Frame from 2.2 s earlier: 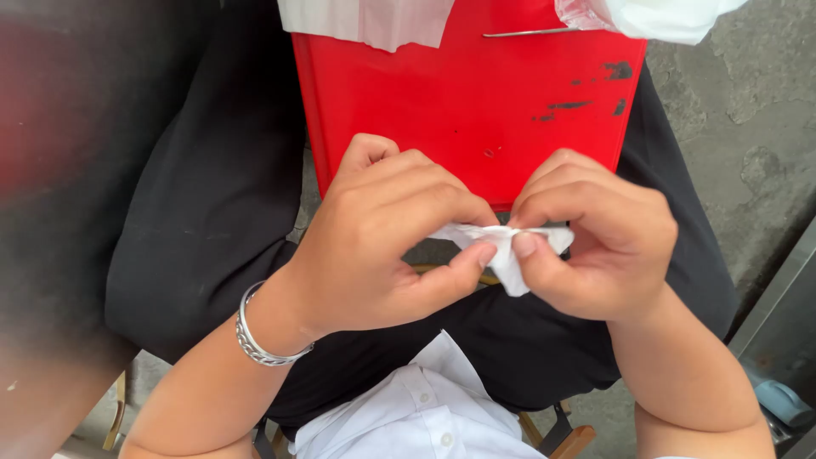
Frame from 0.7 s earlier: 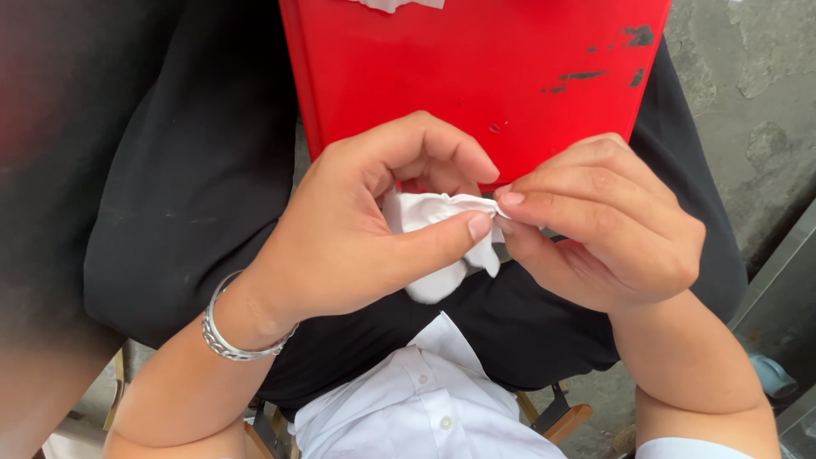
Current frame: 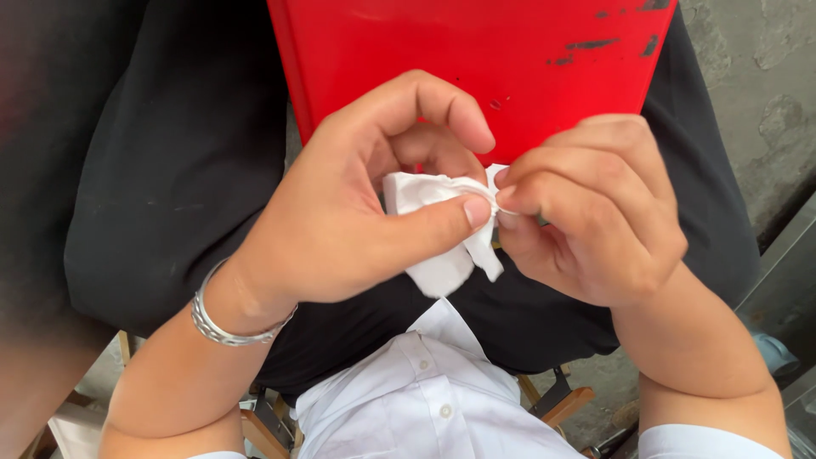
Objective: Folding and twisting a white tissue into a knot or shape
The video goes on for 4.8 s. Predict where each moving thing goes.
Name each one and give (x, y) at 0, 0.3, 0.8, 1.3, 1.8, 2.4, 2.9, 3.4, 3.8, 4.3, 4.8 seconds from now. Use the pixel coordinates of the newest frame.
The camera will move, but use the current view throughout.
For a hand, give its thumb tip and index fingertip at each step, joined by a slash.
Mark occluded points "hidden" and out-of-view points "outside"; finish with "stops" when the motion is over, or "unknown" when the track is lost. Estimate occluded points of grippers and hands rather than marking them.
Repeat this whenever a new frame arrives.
white tissue: (444, 194) (493, 197) (512, 205) (552, 206) (494, 204) (469, 205) (481, 201) (488, 202) (483, 202) (468, 199) (458, 200)
left hand: (493, 205)/(480, 155) (496, 175)/(506, 181) (512, 186)/(511, 227) (476, 168)/(507, 211) (470, 173)/(530, 178) (466, 210)/(509, 201) (480, 192)/(526, 178) (477, 206)/(479, 166) (511, 227)/(509, 167) (503, 209)/(477, 222) (479, 214)/(462, 226)
right hand: (504, 205)/(515, 192) (514, 181)/(517, 184) (523, 199)/(511, 222) (516, 205)/(512, 220) (496, 205)/(514, 209) (487, 211)/(499, 199) (499, 200)/(513, 203) (570, 194)/(531, 149) (518, 193)/(533, 185) (503, 202)/(518, 176) (524, 196)/(541, 179)

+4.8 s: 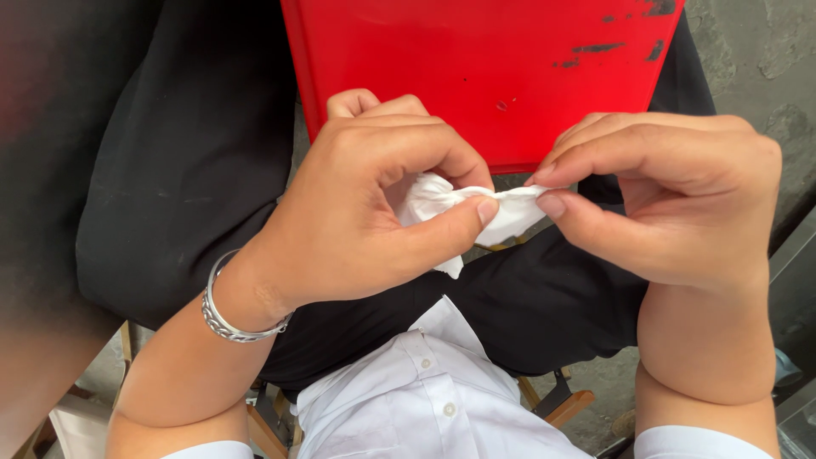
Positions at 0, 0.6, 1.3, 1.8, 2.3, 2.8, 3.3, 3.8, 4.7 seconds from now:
white tissue: (467, 195) (467, 205) (471, 186) (471, 196) (498, 175) (495, 188) (475, 195) (453, 187) (459, 188)
left hand: (488, 208)/(472, 219) (510, 215)/(490, 225) (495, 201)/(492, 189) (512, 214)/(513, 190) (483, 181)/(494, 150) (473, 173)/(467, 141) (513, 202)/(497, 195) (494, 186)/(472, 195) (493, 180)/(470, 187)
right hand: (531, 192)/(548, 176) (518, 214)/(513, 165) (500, 208)/(515, 188) (505, 202)/(520, 192) (603, 146)/(611, 127) (614, 141)/(622, 119) (528, 198)/(533, 170) (522, 216)/(531, 145) (505, 173)/(518, 176)

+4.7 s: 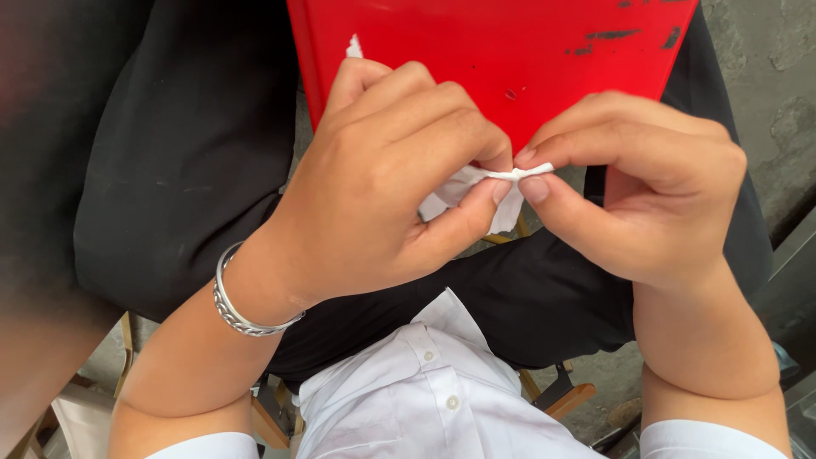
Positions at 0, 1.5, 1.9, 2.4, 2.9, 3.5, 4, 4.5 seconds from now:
white tissue: (469, 180) (460, 198) (517, 222) (503, 199) (516, 206) (496, 189) (491, 182) (463, 189)
left hand: (508, 171)/(483, 179) (511, 217)/(492, 216) (520, 187)/(503, 185) (514, 179)/(493, 177) (512, 144)/(483, 192) (490, 166)/(489, 173) (519, 163)/(494, 177) (509, 190)/(482, 204)
right hand: (517, 164)/(530, 168) (522, 202)/(535, 199) (524, 188)/(535, 191) (511, 189)/(524, 184) (520, 164)/(531, 184) (517, 157)/(527, 180) (516, 169)/(528, 177) (511, 180)/(535, 182)

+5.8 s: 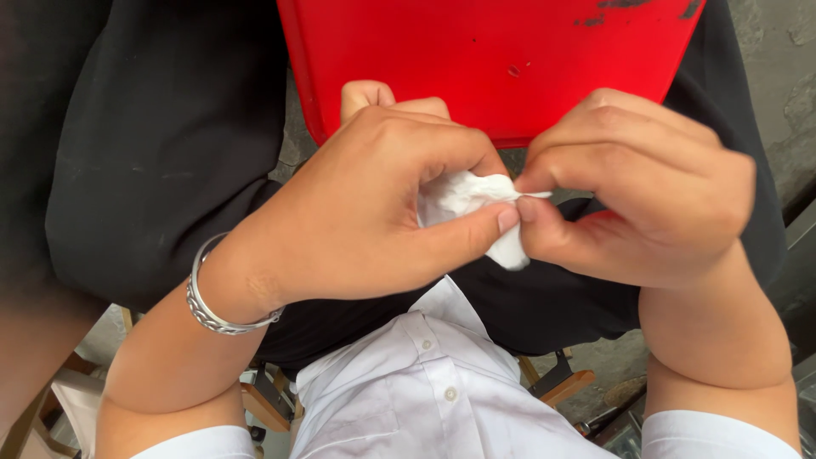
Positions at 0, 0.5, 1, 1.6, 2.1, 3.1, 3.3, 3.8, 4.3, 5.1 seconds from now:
white tissue: (469, 194) (471, 181) (469, 185) (470, 186) (469, 192) (526, 184) (523, 184) (483, 178) (468, 176) (524, 204)
left hand: (516, 222)/(490, 230) (486, 195)/(483, 206) (508, 196)/(492, 210) (503, 203)/(481, 211) (504, 199)/(488, 213) (541, 151)/(524, 168) (536, 154)/(509, 175) (508, 166)/(485, 177) (517, 175)/(490, 187) (526, 170)/(504, 169)
right hand: (507, 188)/(531, 182) (518, 162)/(536, 184) (521, 178)/(541, 180) (511, 186)/(536, 179) (525, 175)/(543, 189) (531, 174)/(552, 177) (533, 175)/(549, 184) (537, 168)/(553, 180) (505, 174)/(527, 158) (516, 183)/(549, 171)

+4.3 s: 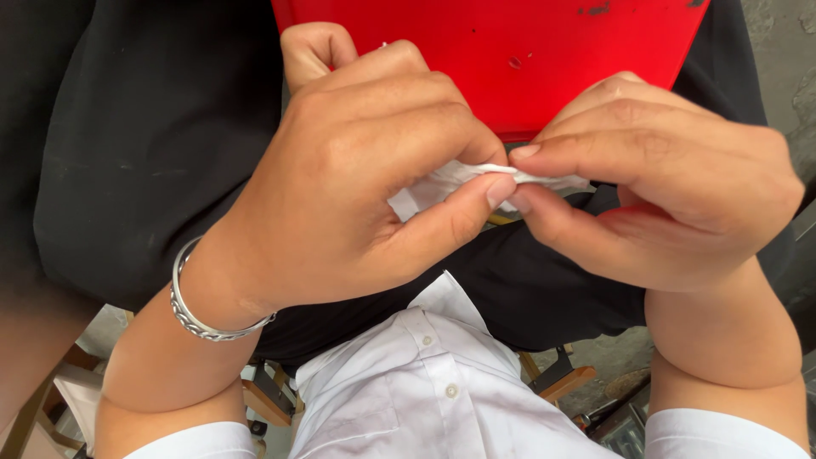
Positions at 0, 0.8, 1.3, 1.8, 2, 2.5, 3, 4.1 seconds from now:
white tissue: (464, 176) (523, 204) (495, 180) (440, 248) (455, 177) (521, 207) (516, 178) (517, 189)
left hand: (515, 176)/(487, 187) (523, 172)/(501, 168) (491, 167)/(459, 180) (504, 190)/(459, 234) (504, 190)/(486, 214) (508, 124)/(503, 177) (534, 158)/(471, 172) (521, 145)/(475, 171)
right hand: (504, 172)/(526, 156) (515, 181)/(549, 170) (494, 179)/(522, 177) (515, 179)/(532, 203) (519, 176)/(537, 195) (525, 168)/(546, 185) (515, 156)/(531, 166) (510, 162)/(533, 179)

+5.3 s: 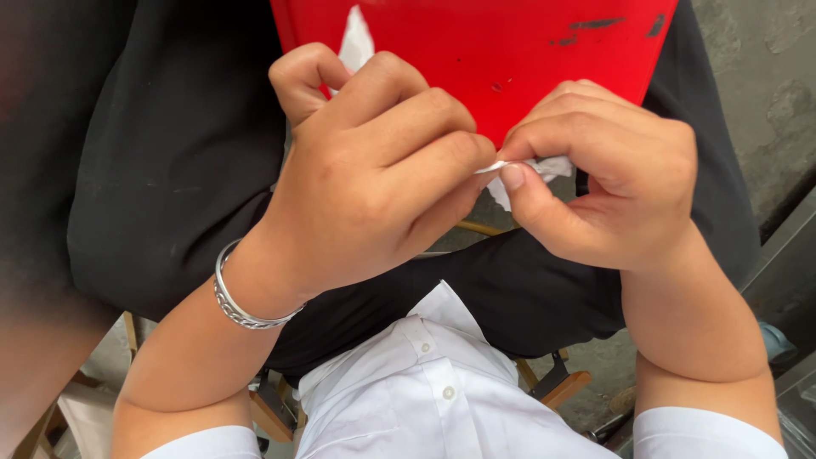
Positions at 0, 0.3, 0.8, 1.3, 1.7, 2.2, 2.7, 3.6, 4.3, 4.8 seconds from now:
white tissue: (496, 175) (487, 168) (492, 176) (461, 195) (502, 211) (484, 197) (455, 198) (491, 196) (492, 192) (487, 188)
left hand: (490, 144)/(463, 162) (482, 140)/(461, 167) (484, 143)/(461, 170) (498, 176)/(477, 193) (477, 157)/(473, 199) (481, 178)/(471, 197) (497, 200)/(473, 203) (500, 181)/(483, 194) (495, 173)/(477, 190) (482, 185)/(470, 200)
right hand: (501, 152)/(508, 166) (495, 150)/(507, 163) (498, 151)/(510, 170) (491, 185)/(514, 189) (499, 189)/(514, 197) (486, 187)/(508, 197) (503, 187)/(520, 188) (500, 185)/(517, 189) (494, 182)/(517, 190) (492, 198)/(506, 162)

